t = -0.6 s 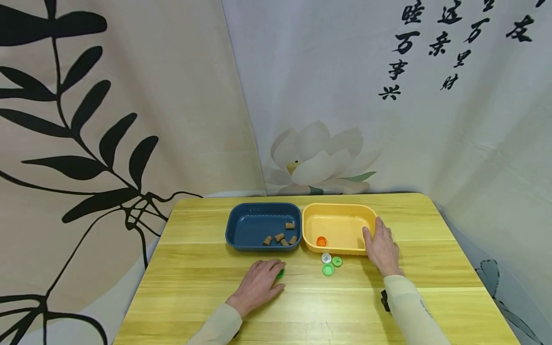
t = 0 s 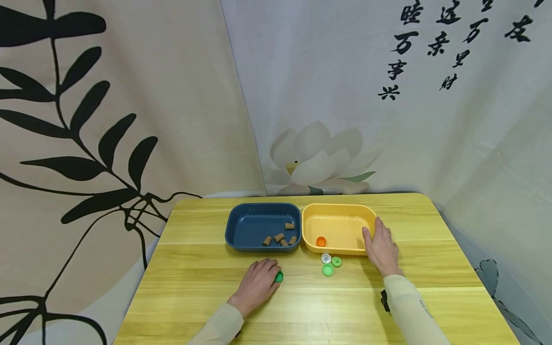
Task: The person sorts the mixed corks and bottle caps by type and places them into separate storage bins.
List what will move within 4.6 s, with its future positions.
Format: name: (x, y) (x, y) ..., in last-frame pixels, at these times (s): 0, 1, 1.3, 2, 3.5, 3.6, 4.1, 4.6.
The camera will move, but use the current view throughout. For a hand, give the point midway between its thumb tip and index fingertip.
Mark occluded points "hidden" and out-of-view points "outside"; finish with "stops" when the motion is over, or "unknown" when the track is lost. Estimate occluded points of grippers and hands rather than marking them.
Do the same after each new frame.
dark green bottle cap: (279, 277) (289, 269) (297, 263) (313, 239) stops
left hand: (275, 276) (286, 268) (293, 262) (310, 237) (298, 230) (296, 235) (283, 247) (277, 255)

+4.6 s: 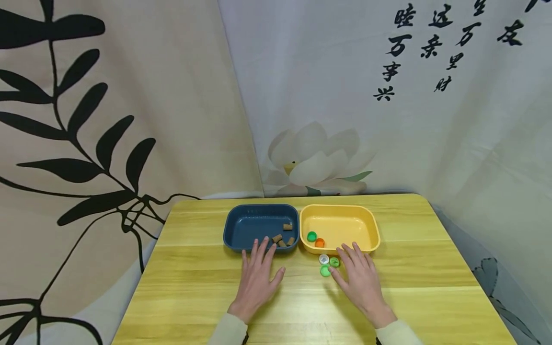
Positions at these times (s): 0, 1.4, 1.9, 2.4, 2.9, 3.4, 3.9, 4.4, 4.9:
plain light green bottle cap: (325, 271) (326, 272) (329, 272) (337, 260) (344, 237) (337, 230) stops
left hand: (275, 256) (273, 267) (290, 258) (306, 249) stops
right hand: (329, 259) (321, 272) (324, 272) (333, 261) (338, 237) (332, 230) (331, 229) (335, 247) (331, 263)

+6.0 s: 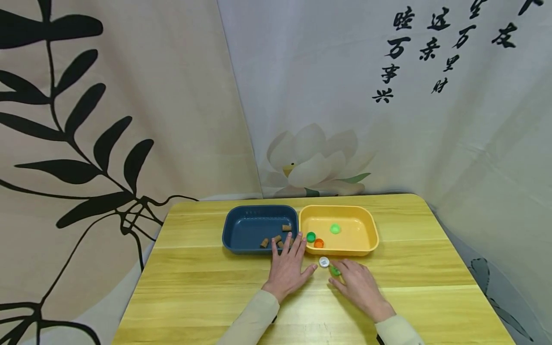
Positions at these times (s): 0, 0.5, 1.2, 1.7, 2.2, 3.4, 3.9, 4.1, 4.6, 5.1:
green bottle cap with dark print: (335, 270) (337, 270) (336, 273) (339, 268) (340, 248) (336, 233) stops
right hand: (325, 270) (329, 270) (330, 272) (332, 270) (335, 248) (330, 233) (334, 239) (331, 253) (324, 266) (318, 269)

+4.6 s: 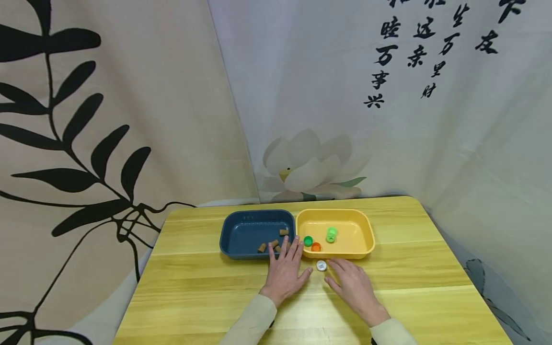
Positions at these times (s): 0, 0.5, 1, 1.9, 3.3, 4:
white bottle cap: (321, 265) (320, 266) (322, 275) (323, 279) (335, 263) (328, 233)
left hand: (302, 255) (294, 257) (286, 258) (283, 260) (302, 261) (302, 261)
right hand: (321, 269) (314, 273) (313, 276) (317, 280) (330, 264) (322, 234)

